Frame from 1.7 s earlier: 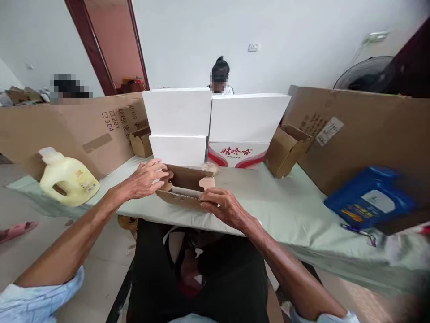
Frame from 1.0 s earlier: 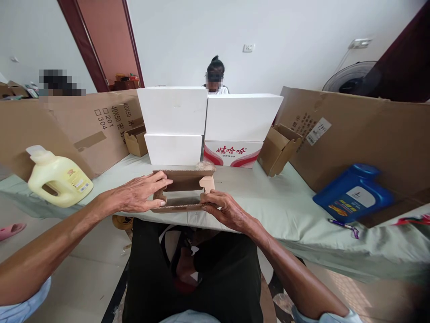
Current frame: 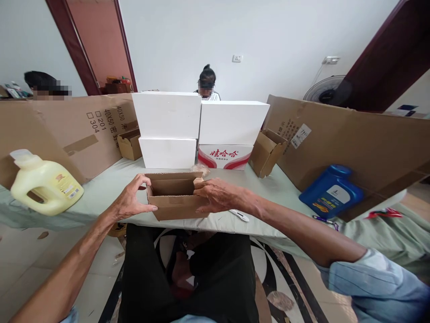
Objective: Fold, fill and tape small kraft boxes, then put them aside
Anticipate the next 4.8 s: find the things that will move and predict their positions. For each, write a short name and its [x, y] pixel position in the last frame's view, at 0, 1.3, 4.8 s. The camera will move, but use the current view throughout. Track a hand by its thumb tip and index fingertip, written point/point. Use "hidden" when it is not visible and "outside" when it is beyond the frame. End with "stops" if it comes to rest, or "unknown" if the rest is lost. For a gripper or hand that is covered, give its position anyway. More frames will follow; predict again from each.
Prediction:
small kraft box: [176, 196] [187, 186] [259, 154]
small kraft box: [130, 145] [130, 145] [123, 155]
left hand: [155, 203]/[149, 187] [160, 184]/[145, 163] [123, 155]/[122, 154]
right hand: [195, 210]/[202, 202] [219, 205]/[227, 212] unknown

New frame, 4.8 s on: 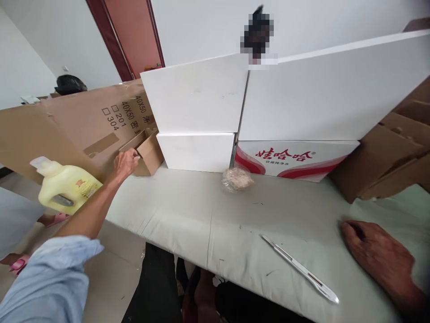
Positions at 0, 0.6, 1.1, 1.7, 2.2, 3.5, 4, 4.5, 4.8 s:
small kraft box: [144, 154] [158, 224] [176, 249] [196, 250] [195, 265] [188, 267] [187, 287] [184, 285] [186, 272]
white utility knife: [301, 268] [301, 268] [301, 268] [301, 268] hidden [233, 262] [217, 286] [211, 286] [247, 269]
left hand: [139, 158]/[138, 156] [127, 247]/[129, 245] [147, 258]/[146, 215] [159, 283]/[154, 235] [163, 281]/[164, 239] [156, 282]/[151, 259] [155, 296]/[151, 271] [154, 294]/[151, 270] [154, 286]/[150, 264]

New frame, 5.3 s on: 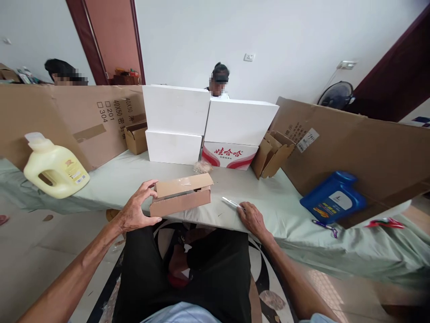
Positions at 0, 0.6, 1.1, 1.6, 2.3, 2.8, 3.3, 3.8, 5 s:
small kraft box: [181, 194] [176, 199] [175, 198] [175, 198] [174, 186] [176, 187] [177, 192] [180, 189] [178, 185]
white utility knife: [232, 204] [247, 211] stops
left hand: [158, 215]/[156, 200] [153, 219]/[157, 203] [177, 192]/[178, 189] [183, 179]/[180, 186] [173, 160]/[173, 163] [160, 184]/[168, 175] [148, 202]/[161, 183] [156, 192]/[146, 172] [156, 178]/[137, 165]
right hand: [237, 204]/[238, 208] [191, 205]/[193, 193] [186, 205]/[189, 192] [185, 203]/[190, 185] [193, 190]/[194, 193] [190, 197]/[188, 194] [196, 194]/[198, 182] [201, 190]/[204, 176] [201, 188]/[204, 181]

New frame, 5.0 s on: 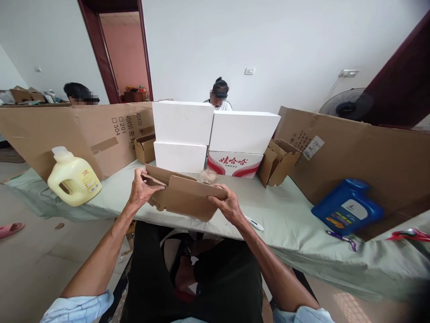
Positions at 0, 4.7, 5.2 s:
small kraft box: [185, 194] [270, 166] [265, 163]
right hand: [207, 197]/[210, 190] [269, 171]/[271, 171] [266, 134]/[271, 136]

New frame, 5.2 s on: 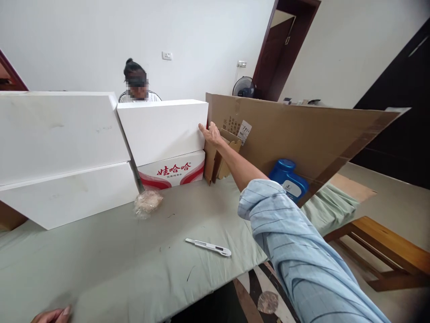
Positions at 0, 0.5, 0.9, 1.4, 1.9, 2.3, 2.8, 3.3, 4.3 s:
small kraft box: [9, 215] [9, 215] [9, 215] [9, 215] outside hidden outside outside outside
right hand: [197, 125]/[203, 126] [199, 138]/[203, 136] [185, 199]/[180, 195] [205, 240]/[201, 235] [210, 220]/[211, 217] [210, 221]/[211, 218] [173, 270]/[171, 235] unknown

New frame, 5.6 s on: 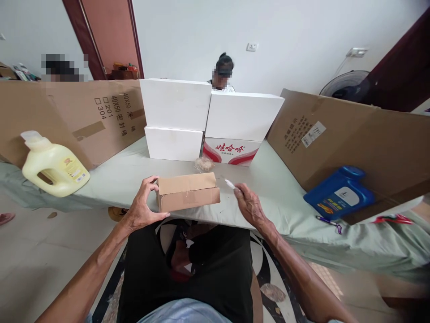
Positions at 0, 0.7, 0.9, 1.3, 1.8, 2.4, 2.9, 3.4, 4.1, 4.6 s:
small kraft box: [188, 192] [190, 194] [190, 194] [189, 194] [190, 194] [184, 187] [184, 189] [180, 189] [178, 187] [177, 187]
white utility knife: [232, 186] [199, 197] [198, 197] [203, 194] [203, 195] [211, 170] [237, 197] [250, 205] stops
left hand: [166, 211]/[158, 193] [169, 213]/[162, 193] [169, 212]/[162, 193] [169, 212]/[163, 193] [169, 213]/[163, 193] [165, 207]/[157, 188] [165, 210]/[160, 188] [160, 208]/[160, 177] [181, 183]/[181, 187] [178, 178]/[178, 183]
right hand: [235, 191]/[230, 190] [207, 200]/[206, 202] [207, 199]/[206, 202] [209, 197]/[211, 199] [207, 196]/[208, 200] [213, 176]/[210, 184] [240, 196]/[239, 199] [195, 195]/[195, 182] [188, 192]/[190, 180] [186, 190]/[189, 178]

